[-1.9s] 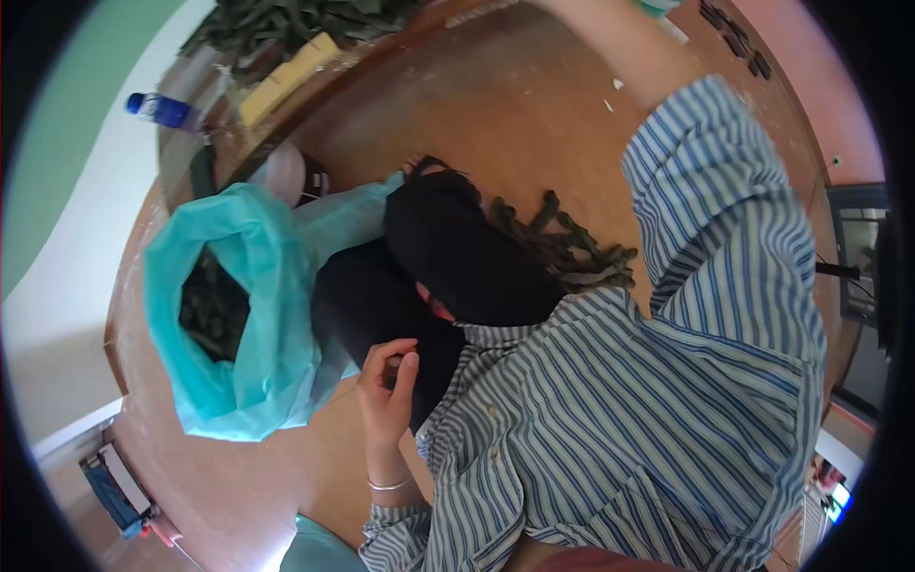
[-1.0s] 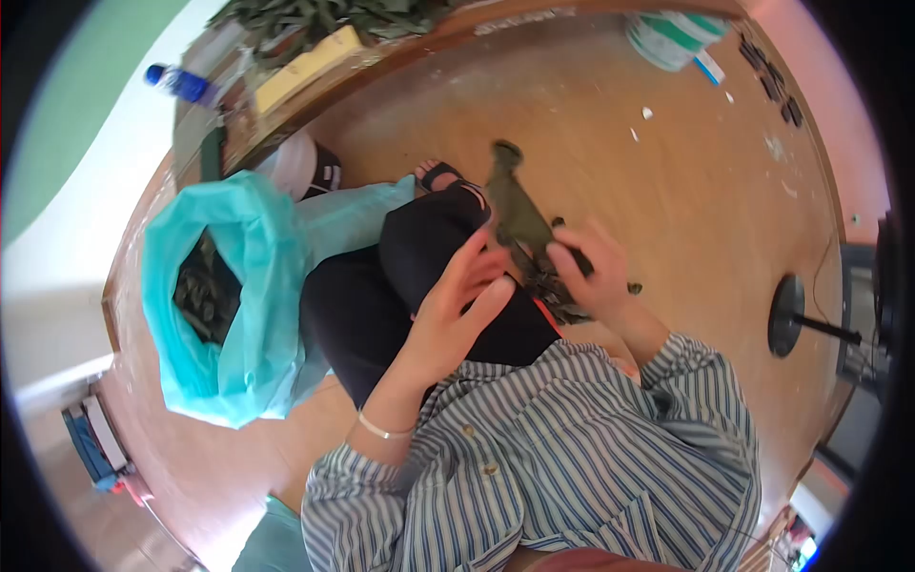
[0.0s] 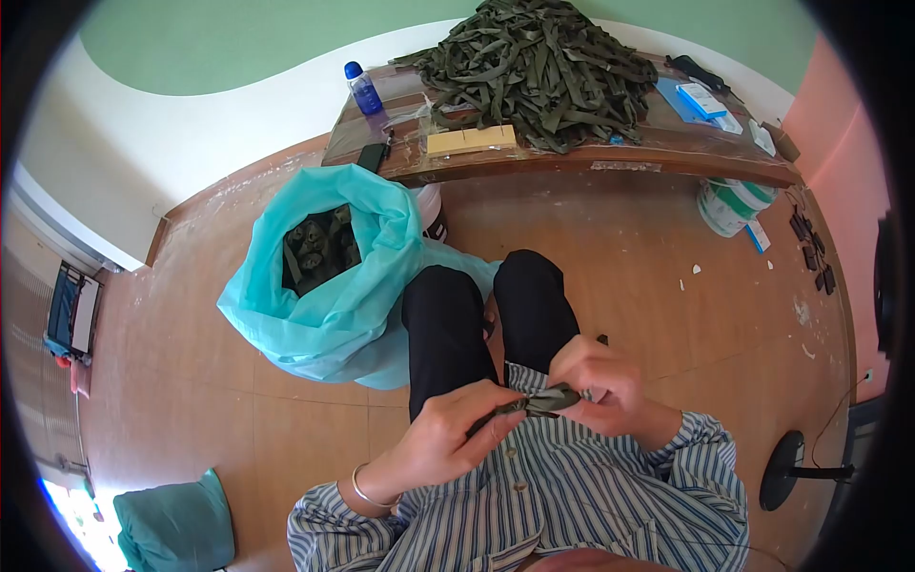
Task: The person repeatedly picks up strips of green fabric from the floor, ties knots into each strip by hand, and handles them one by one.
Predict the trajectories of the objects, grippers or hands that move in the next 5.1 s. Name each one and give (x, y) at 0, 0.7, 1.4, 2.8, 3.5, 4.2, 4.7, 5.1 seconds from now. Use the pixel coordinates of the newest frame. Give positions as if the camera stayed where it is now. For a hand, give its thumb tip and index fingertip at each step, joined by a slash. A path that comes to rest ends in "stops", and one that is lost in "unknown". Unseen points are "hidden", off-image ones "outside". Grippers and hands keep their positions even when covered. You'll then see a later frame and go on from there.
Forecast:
olive green fabric strip: (540, 402) (511, 397) (501, 359) (546, 367) (573, 314) (550, 364) (552, 366) (535, 369)
left hand: (510, 421)/(514, 405) (495, 393)/(501, 384) (487, 374)/(498, 377) (474, 428)/(483, 417) (525, 366)/(524, 316) (545, 379)/(534, 380) (511, 407)/(495, 413) (527, 404)/(525, 401)
right hand: (545, 404)/(559, 399) (519, 410)/(531, 415) (519, 368)/(524, 362) (617, 295)/(627, 328) (618, 310)/(617, 327) (557, 344)/(581, 347) (596, 306)/(602, 298) (541, 370)/(576, 377)

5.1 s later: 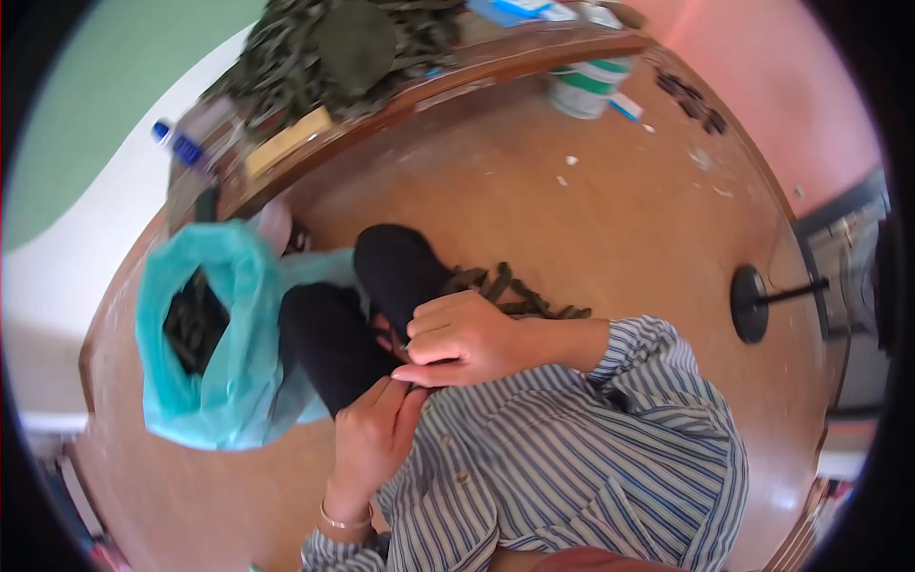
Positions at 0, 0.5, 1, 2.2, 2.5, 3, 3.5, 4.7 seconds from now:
olive green fabric strip: (405, 365) (431, 358) (426, 378) (430, 400) (431, 402) (375, 427) hidden hidden
olive green fabric strip: hidden hidden hidden hidden hidden hidden (489, 278) (368, 265)
left hand: (420, 400)/(417, 396) (402, 424)/(395, 422) (404, 383)/(403, 360) (426, 417)/(429, 410) (409, 416)/(410, 423) (335, 413)/(334, 395) unknown
right hand: (407, 367)/(447, 356) (433, 303)/(449, 295) (426, 361)/(452, 364) (445, 422)/(455, 414) (451, 407)/(459, 399) (449, 381)/(447, 377) unknown

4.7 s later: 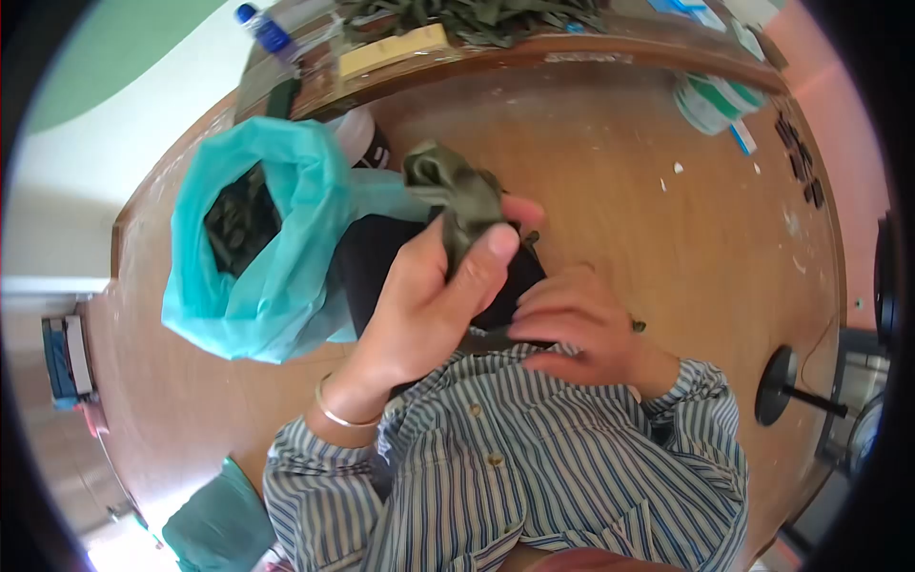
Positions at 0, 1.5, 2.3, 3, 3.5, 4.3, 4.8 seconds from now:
olive green fabric strip: (469, 229) (485, 359) (497, 398) (500, 376) (466, 373) (472, 324) (481, 327)
left hand: (509, 255)/(518, 212) (454, 407)/(449, 394) (440, 458)/(430, 442) (460, 435)/(447, 416) (455, 420)/(440, 410) (404, 386)/(388, 348) (488, 348)/(474, 335)
right hand: (530, 340)/(523, 323) (479, 378)/(463, 346) (523, 410)/(533, 417) (489, 393)/(495, 389) (466, 393)/(474, 391) (566, 270)/(566, 277) (492, 322)/(492, 309)

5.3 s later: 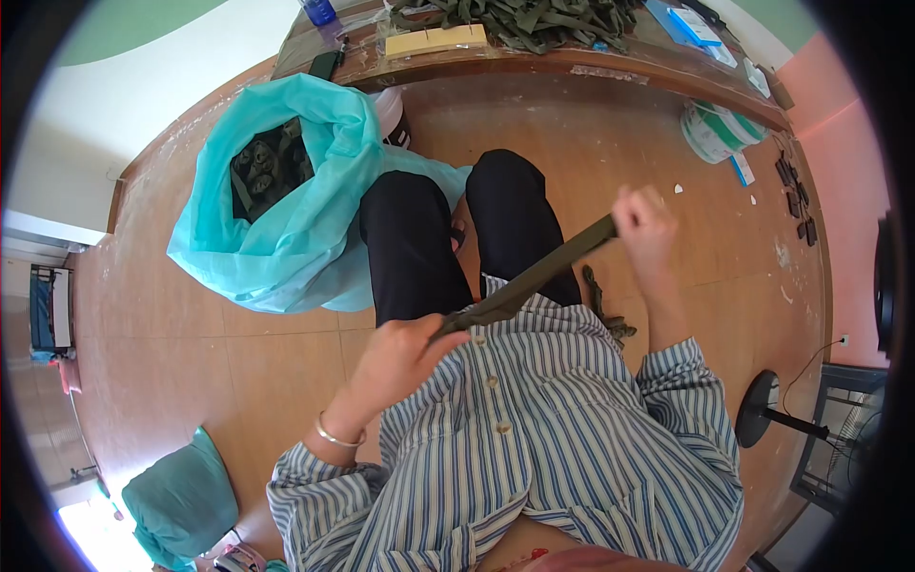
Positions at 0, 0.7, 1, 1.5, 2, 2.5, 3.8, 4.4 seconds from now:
olive green fabric strip: (526, 283) (491, 326) (541, 334) (504, 349) (513, 331) (526, 320) (507, 356) (519, 360)
left hand: (462, 338)/(439, 347) (499, 342)/(485, 330) (489, 388)/(466, 387) (485, 366)/(473, 360) (491, 356)/(496, 328) (512, 360)/(518, 300) (482, 366)/(502, 352) (498, 342)/(493, 352)
right hand: (621, 197)/(629, 219) (479, 316)/(504, 319) (585, 284)/(614, 311) (496, 352)/(504, 337) (499, 364)/(526, 371) (524, 292)/(543, 328) (546, 367)/(569, 375) (545, 374)/(569, 372)

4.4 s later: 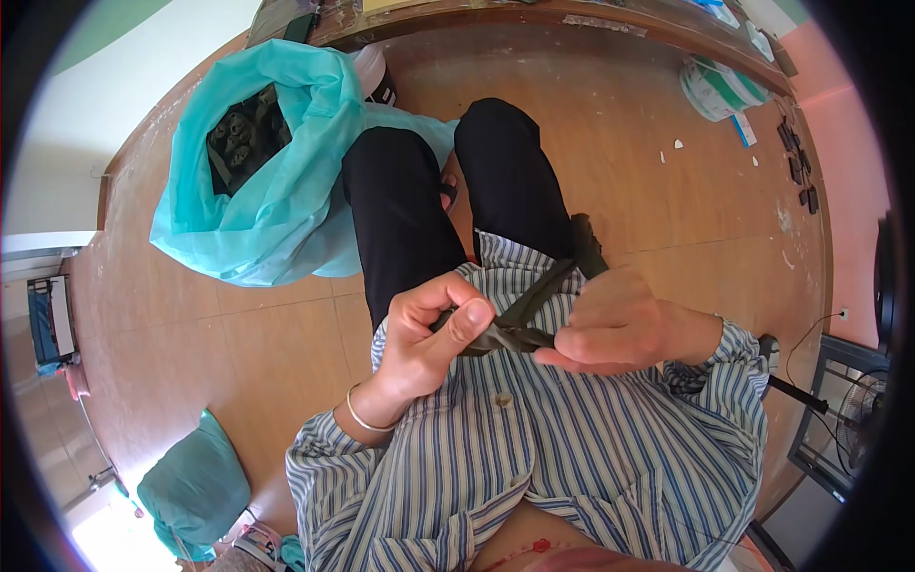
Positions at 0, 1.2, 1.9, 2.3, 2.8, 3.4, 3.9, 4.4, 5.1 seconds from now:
olive green fabric strip: (515, 329) (496, 281) hidden hidden hidden hidden hidden hidden hidden
olive green fabric strip: hidden hidden (607, 201) (584, 262) (613, 128) (508, 332) (497, 320) (478, 226) (520, 286)
left hand: (491, 309)/(486, 320) (423, 298)/(419, 296) (395, 177)/(399, 165) (403, 154)/(406, 149) (567, 145)/(566, 119) (501, 374)/(498, 362) (497, 343)/(491, 330) (429, 294)/(429, 295) (495, 318)/(491, 319)
right hand: (545, 344)/(572, 342) (565, 256)/(571, 267) (579, 72)/(582, 68) (584, 256)/(588, 261) (623, 161)/(624, 156) (550, 329)/(555, 315) (534, 297)/(553, 308) (549, 179)/(544, 169) (537, 254)/(561, 259)

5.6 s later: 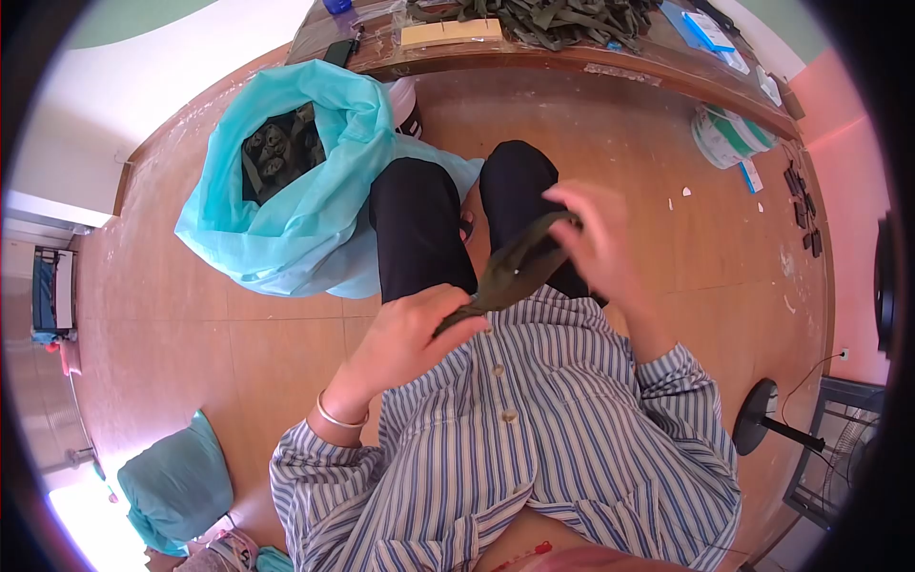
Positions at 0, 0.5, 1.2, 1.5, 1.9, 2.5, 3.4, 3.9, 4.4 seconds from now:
olive green fabric strip: (515, 272) (565, 254) (601, 275) (541, 287) (535, 309) (511, 298) (520, 293) (512, 310) (515, 310)
left hand: (479, 319)/(463, 321) (402, 343)/(390, 358) (521, 307)/(513, 302) (530, 313)/(528, 292) (498, 344)/(502, 321) (505, 312)/(506, 290) (483, 299)/(482, 293) (497, 315)/(491, 304) (495, 305)/(491, 294)
right hand: (556, 235)/(555, 209) (649, 185)/(657, 208) (677, 215)/(698, 238) (549, 282)/(547, 258) (578, 284)/(594, 303) (535, 306)/(538, 297) (541, 323)/(542, 314) (541, 303)/(533, 292) (554, 302)/(546, 298)

